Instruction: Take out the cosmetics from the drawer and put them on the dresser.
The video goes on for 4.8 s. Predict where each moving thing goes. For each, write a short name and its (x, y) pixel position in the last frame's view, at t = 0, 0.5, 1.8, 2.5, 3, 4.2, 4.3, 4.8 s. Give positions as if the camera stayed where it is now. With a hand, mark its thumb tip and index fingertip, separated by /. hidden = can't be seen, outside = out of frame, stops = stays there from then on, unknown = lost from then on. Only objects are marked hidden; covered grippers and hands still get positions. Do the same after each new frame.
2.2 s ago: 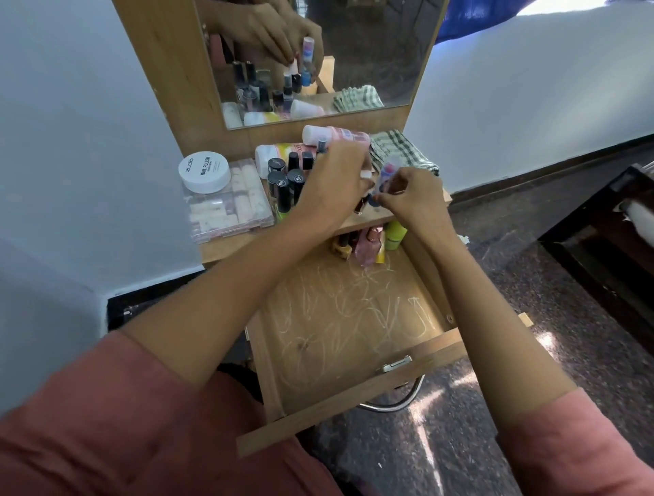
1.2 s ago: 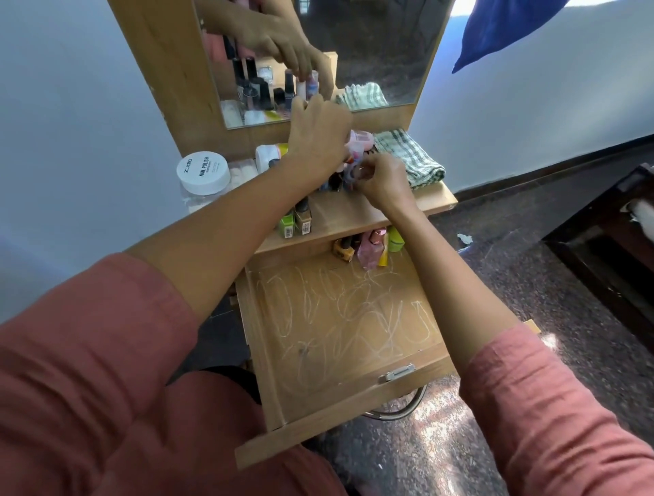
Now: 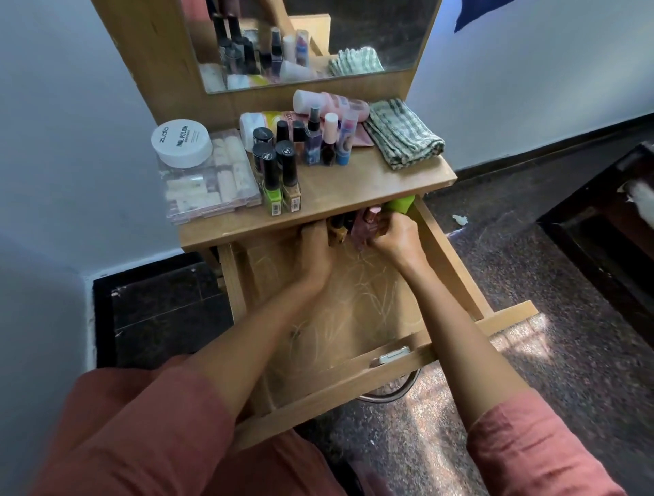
pink perfume bottle: (364, 227) (365, 226) (361, 241) (386, 225) (372, 150) (359, 141) stops
lime green bottle: (400, 206) (400, 206) (399, 206) (419, 204) (404, 153) (391, 141) stops
left hand: (329, 240)/(329, 220) (329, 229)/(336, 220) (362, 252)/(359, 232) (377, 232)/(381, 213) (373, 156)/(364, 133) (342, 179)/(337, 141) (347, 192)/(352, 167) (363, 247)/(372, 238)
right hand: (366, 228)/(376, 231) (362, 221)/(366, 232) (395, 205)/(412, 209) (407, 201)/(414, 191) (396, 145)/(407, 127) (395, 160)/(413, 132) (402, 174)/(404, 164) (379, 228)/(377, 228)

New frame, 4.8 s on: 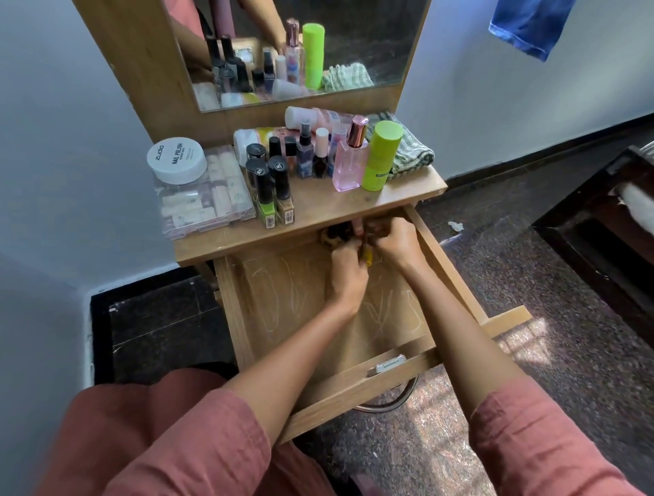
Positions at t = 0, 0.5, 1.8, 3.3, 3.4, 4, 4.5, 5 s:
yellow lip balm tube: (367, 253) (370, 247) (346, 255) (251, 158) (252, 158) (271, 173) (303, 175) (324, 185)
pink and red lip balm tube: (358, 227) hidden (394, 215) (316, 187) (317, 186) (311, 187) (316, 179) (321, 172)
left hand: (358, 257)/(367, 247) (371, 260)/(367, 248) (348, 221)/(339, 215) (278, 143)/(262, 136) (278, 143)/(261, 137) (294, 167)/(279, 155) (316, 193)/(316, 177) (313, 157)/(325, 135)
right hand: (373, 238)/(371, 238) (358, 225)/(362, 226) (388, 222)/(382, 218) (316, 178)/(329, 166) (313, 183)/(326, 170) (326, 168)/(325, 180) (327, 153)/(338, 147) (332, 173)/(343, 163)

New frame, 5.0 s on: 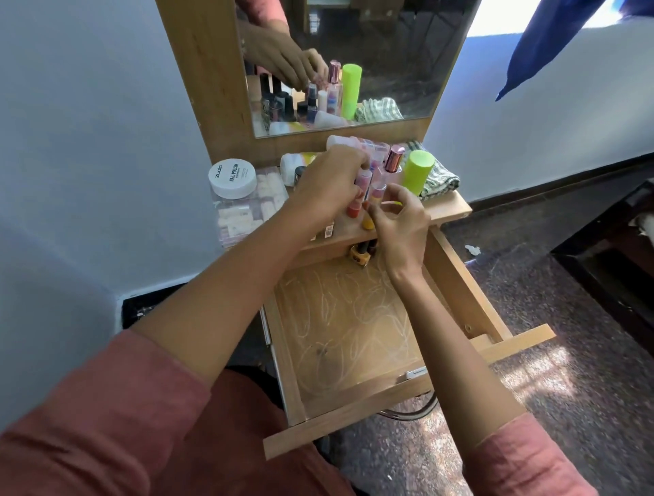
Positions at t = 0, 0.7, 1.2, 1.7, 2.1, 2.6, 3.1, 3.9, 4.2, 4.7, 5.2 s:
yellow lip balm tube: (374, 205) (364, 189) (368, 181) stops
pink and red lip balm tube: (359, 193) (357, 183) (355, 181) stops
mustard nail polish with black cap: (360, 254) (360, 254) (360, 254) (362, 254) (363, 254) (367, 256) (392, 233) (345, 208) stops
dark red nail polish with black cap: (372, 248) hidden hidden hidden hidden (376, 252) (401, 228) (362, 204) stops
left hand: (355, 180)/(365, 161) (350, 164)/(352, 164) (345, 161)/(358, 163) (388, 257)/(391, 258) (359, 257)/(353, 243) (370, 261)/(367, 256) (400, 232)/(399, 209) (349, 182)/(353, 169) (347, 179)/(353, 164) (354, 177)/(364, 165) (356, 263)/(364, 253)
right hand: (370, 195)/(379, 186) (360, 203)/(365, 207) (369, 207)/(372, 207) (398, 252)/(394, 249) (381, 247)/(381, 245) (380, 258)/(377, 259) (401, 232)/(396, 218) (365, 195)/(365, 185) (363, 198)/(364, 187) (378, 207)/(377, 198) (401, 236)/(398, 234)

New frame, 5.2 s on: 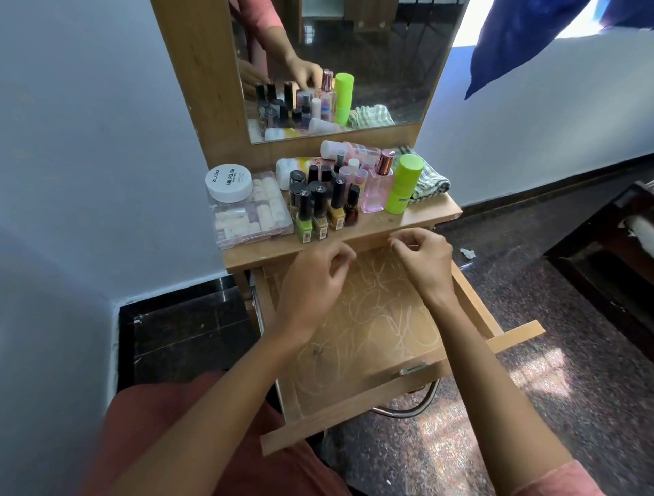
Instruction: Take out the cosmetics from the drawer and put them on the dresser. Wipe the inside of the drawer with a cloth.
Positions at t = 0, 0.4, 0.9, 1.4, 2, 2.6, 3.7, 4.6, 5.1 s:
green checkered cloth: (430, 181) (428, 178) (428, 175) (443, 197) (447, 229) (412, 293) (367, 304) (372, 270) (374, 271)
left hand: (349, 262)/(357, 253) (360, 282)/(367, 278) (409, 226)/(416, 219) (428, 230)/(424, 235) (436, 219)/(441, 220) (402, 287)/(395, 269) (289, 305)/(270, 271) (274, 300)/(260, 270) (274, 301)/(257, 268)
right hand: (393, 237)/(390, 235) (434, 177)/(446, 183) (425, 181)/(440, 190) (464, 196)/(466, 190) (464, 233)/(463, 221) (428, 291)/(430, 279) (365, 326)/(367, 281) (349, 281)/(366, 251) (364, 277)/(370, 249)

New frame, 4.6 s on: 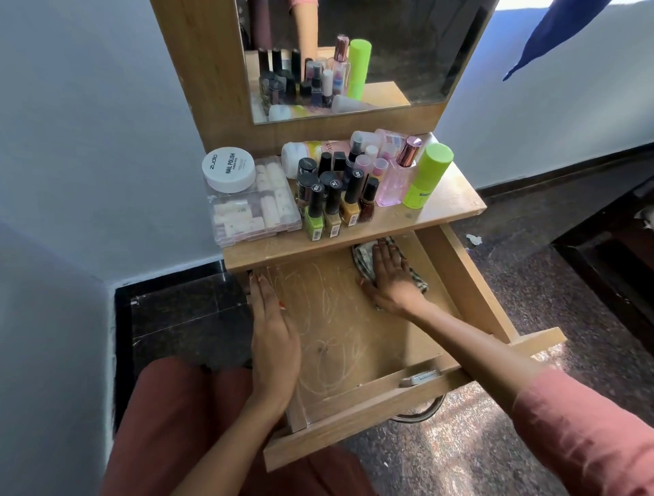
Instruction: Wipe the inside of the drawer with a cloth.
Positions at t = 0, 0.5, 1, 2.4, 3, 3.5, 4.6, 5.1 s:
green checkered cloth: (383, 266) (386, 266) (407, 264) (332, 278) (298, 285) (312, 326) (328, 372) (373, 288)
right hand: (358, 277)/(376, 244) (374, 272)/(381, 241) (383, 267)/(403, 240) (314, 287)/(324, 254) (286, 332)/(286, 303) (316, 353)/(303, 343) (341, 378)/(309, 387) (354, 306)/(355, 267)

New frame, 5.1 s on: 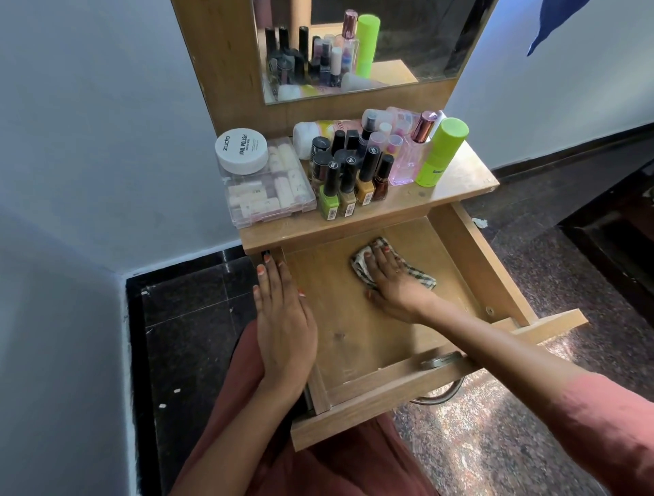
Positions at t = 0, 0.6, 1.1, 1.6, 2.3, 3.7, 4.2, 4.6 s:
green checkered cloth: (386, 268) (362, 273) (362, 267) (416, 240) (423, 247) (363, 316) (417, 277) (352, 290)
left hand: (297, 288)/(278, 256) (296, 275)/(278, 244) (293, 279)/(276, 245) stops
right hand: (368, 287)/(367, 248) (359, 288)/(356, 253) (344, 278)/(349, 242) (409, 247)/(418, 221) (411, 254)/(420, 226) (358, 325)/(350, 292) (430, 301)/(409, 262) (353, 299)/(340, 283)

